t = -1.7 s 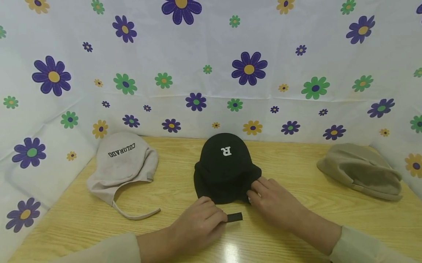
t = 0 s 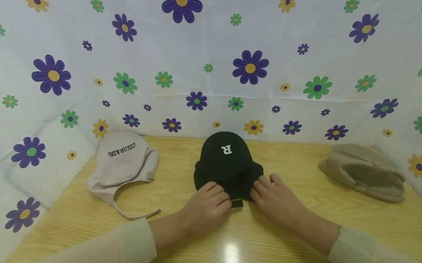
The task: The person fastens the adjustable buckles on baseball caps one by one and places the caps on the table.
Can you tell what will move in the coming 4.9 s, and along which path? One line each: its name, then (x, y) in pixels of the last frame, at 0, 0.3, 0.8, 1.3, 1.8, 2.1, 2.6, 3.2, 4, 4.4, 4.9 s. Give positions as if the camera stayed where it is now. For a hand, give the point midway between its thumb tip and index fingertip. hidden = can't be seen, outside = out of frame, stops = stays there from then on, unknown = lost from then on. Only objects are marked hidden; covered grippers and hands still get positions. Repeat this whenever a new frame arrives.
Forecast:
left hand: (222, 200) (220, 198) (223, 195) stops
right hand: (250, 188) (243, 191) (240, 192) (240, 192) (240, 191) (239, 196) (237, 199) (241, 194) (242, 196) (244, 193) (239, 189)

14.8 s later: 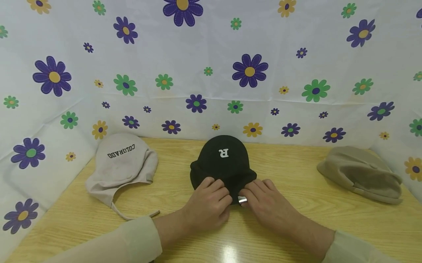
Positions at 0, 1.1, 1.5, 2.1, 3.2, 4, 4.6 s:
left hand: (219, 197) (220, 197) (220, 196) (228, 197) stops

